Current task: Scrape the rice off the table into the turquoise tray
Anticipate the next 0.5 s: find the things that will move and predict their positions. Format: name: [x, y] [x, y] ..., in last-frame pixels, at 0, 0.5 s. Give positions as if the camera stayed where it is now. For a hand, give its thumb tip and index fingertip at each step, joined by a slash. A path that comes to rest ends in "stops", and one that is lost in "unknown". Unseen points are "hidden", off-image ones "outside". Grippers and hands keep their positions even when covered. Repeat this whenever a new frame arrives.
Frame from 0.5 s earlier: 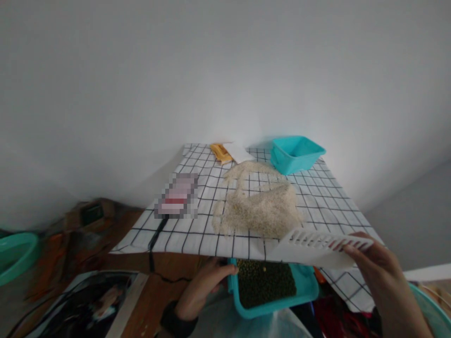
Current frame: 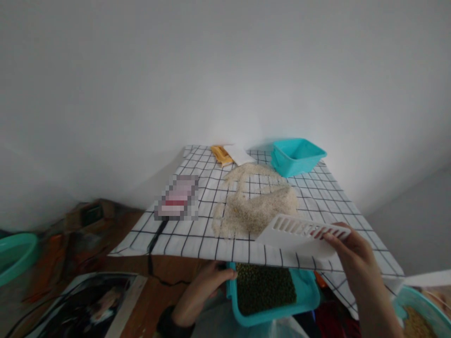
white slotted plastic scraper: [302, 235] [283, 206]
right hand: [322, 231]/[320, 233] [300, 206]/[300, 206]

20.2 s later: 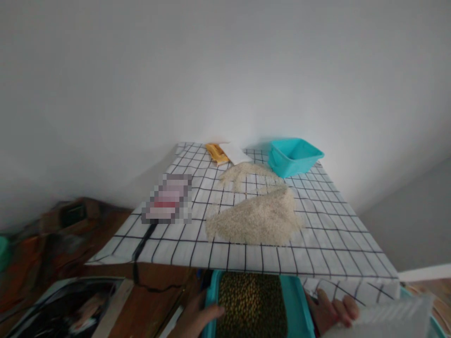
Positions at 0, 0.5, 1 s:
white slotted plastic scraper: [391, 319] [411, 325] outside
right hand: [362, 316]/[346, 325] [375, 328]/outside [395, 336]/outside

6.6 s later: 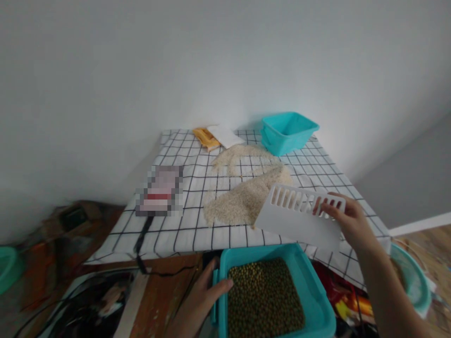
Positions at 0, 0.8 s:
left hand: [230, 278]/[229, 257] [226, 280]/[216, 262]
right hand: [320, 205]/[318, 211] [310, 204]/[312, 211]

